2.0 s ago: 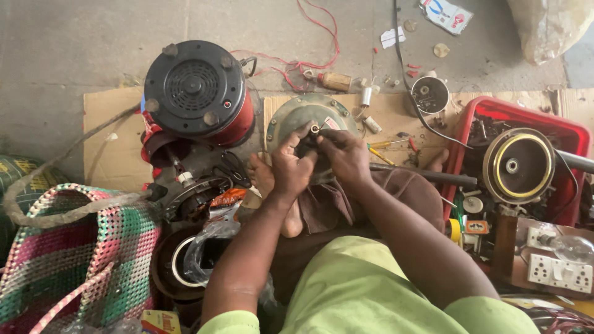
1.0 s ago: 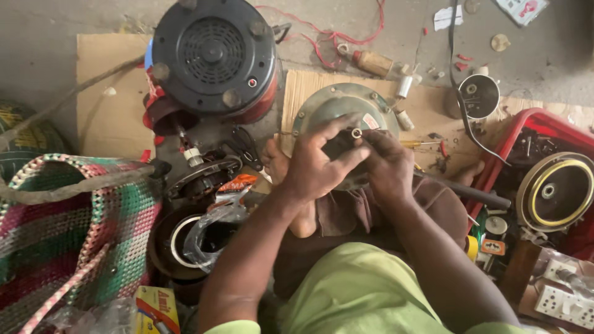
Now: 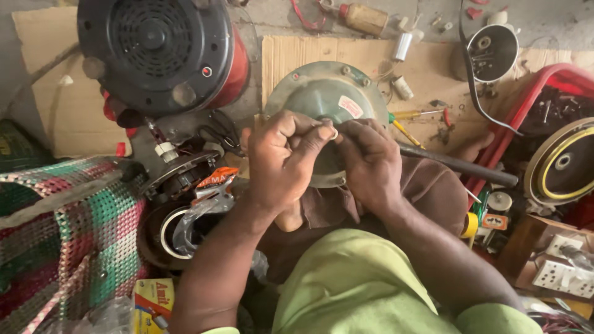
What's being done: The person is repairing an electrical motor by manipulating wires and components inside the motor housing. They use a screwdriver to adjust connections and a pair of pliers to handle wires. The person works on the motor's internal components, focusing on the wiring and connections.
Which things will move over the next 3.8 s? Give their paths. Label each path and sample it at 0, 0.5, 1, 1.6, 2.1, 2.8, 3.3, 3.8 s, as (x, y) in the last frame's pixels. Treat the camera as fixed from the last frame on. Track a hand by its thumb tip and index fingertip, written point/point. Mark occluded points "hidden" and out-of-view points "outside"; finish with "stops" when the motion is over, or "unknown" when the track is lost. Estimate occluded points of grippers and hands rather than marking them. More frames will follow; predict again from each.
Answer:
round green motor housing with shaft: (325, 116) (324, 117) (314, 113) (316, 103) (316, 105) (314, 98) stops
left hand: (327, 129)/(322, 132) (338, 106)/(331, 107) (327, 148)/(312, 122) (320, 111)/(315, 93) (320, 103)/(317, 86) (311, 94)/(314, 73) (311, 89)/(312, 70) (308, 98)/(307, 78)
right hand: (339, 139)/(338, 129) (332, 138)/(331, 125) (328, 151)/(317, 127) (383, 97)/(376, 90) (415, 94)/(413, 89) (417, 92)/(415, 80) (424, 91)/(403, 83) (412, 84)/(417, 76)

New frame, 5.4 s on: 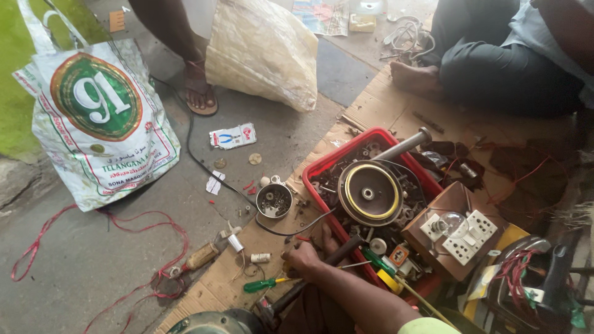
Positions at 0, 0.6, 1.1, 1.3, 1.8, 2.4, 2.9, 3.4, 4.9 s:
small yellow-handled screwdriver: hidden (308, 246) (274, 285) (265, 278) (238, 324) outside outside outside outside
right hand: (275, 250)/(281, 251) (308, 246)/(302, 239) (292, 283)/(280, 273) (283, 271)/(271, 249) (267, 309)/(245, 296) outside outside (269, 332)/(253, 318) outside

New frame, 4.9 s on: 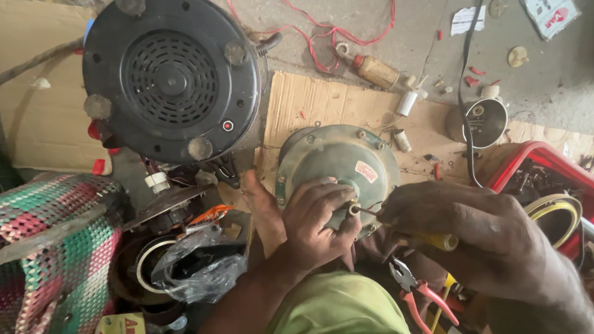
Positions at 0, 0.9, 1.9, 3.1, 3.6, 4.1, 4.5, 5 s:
round green motor housing with shaft: (338, 180) (341, 180) (337, 172) (338, 169) (340, 160) (338, 159) (343, 172) (339, 179)
small yellow-handled screwdriver: (407, 229) (421, 230) (374, 187) (412, 195) (442, 210) (425, 187) (429, 197) (508, 224)
left hand: (350, 210)/(348, 191) (358, 205)/(356, 186) (357, 193)/(351, 176) (353, 177)/(349, 165) (364, 165)/(359, 150) (364, 165)/(361, 152) (364, 183)/(358, 169) (365, 201)/(360, 196)
right hand: (410, 254)/(403, 223) (428, 245)/(416, 217) (359, 205)/(362, 184) (405, 179)/(411, 176) (427, 216)/(443, 190) (400, 188)/(415, 173) (398, 197)/(411, 182) (516, 244)/(505, 214)

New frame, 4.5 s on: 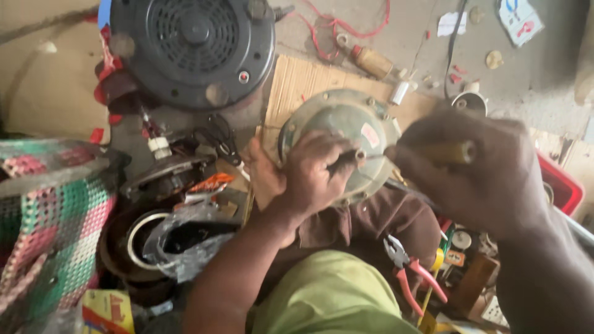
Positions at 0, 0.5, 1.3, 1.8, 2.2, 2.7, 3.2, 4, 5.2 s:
round green motor housing with shaft: (342, 147) (340, 147) (340, 153) (336, 147) (337, 141) (337, 131) (340, 135) (324, 130) (327, 137)
small yellow-handled screwdriver: (425, 154) (492, 196) (497, 166) (376, 181) (381, 155) (376, 136) (364, 153) (342, 138) (413, 170)
left hand: (361, 157)/(357, 143) (365, 167)/(360, 163) (359, 175)/(357, 175) (347, 150)/(347, 146) (357, 128)/(358, 123) (354, 116)/(356, 114) (353, 145)/(352, 126) (332, 137)/(338, 114) (335, 131)/(328, 118)
right hand: (397, 156)/(408, 142) (499, 214)/(490, 186) (458, 173)/(452, 159) (355, 170)/(356, 158) (359, 151)/(361, 142) (354, 138)/(357, 127) (358, 150)/(363, 136) (331, 139)/(335, 130) (434, 177)/(437, 166)

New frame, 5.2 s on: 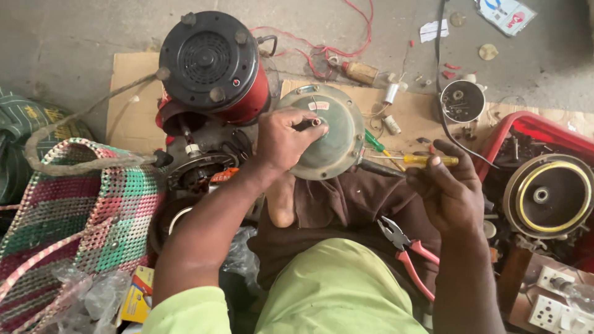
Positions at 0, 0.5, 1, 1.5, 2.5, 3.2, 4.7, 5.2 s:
round green motor housing with shaft: (318, 131) (320, 132) (323, 134) (325, 135) (321, 133) (283, 129) hidden hidden
small yellow-handled screwdriver: (415, 160) (381, 158) (355, 138) (350, 135) (339, 160) (320, 149) hidden hidden
left hand: (324, 125)/(317, 116) (320, 136)/(320, 138) (329, 148)/(330, 146) (335, 150)/(334, 144) (308, 120)/(314, 123) (263, 116)/(259, 118) unknown
right hand: (437, 163)/(438, 153) (385, 169)/(385, 152) (357, 144)/(351, 134) (356, 137)/(344, 133) (330, 162)/(339, 138) (308, 151)/(313, 148) (271, 131)/(267, 125) unknown

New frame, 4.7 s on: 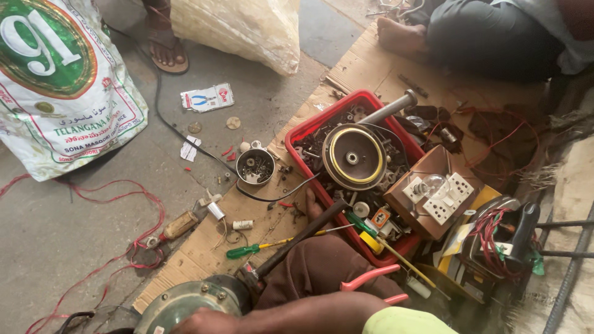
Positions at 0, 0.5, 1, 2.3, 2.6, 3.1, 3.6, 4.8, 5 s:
small yellow-handled screwdriver: hidden hidden hidden (232, 325) (228, 317) (233, 321) (235, 312) (231, 321) (235, 324)

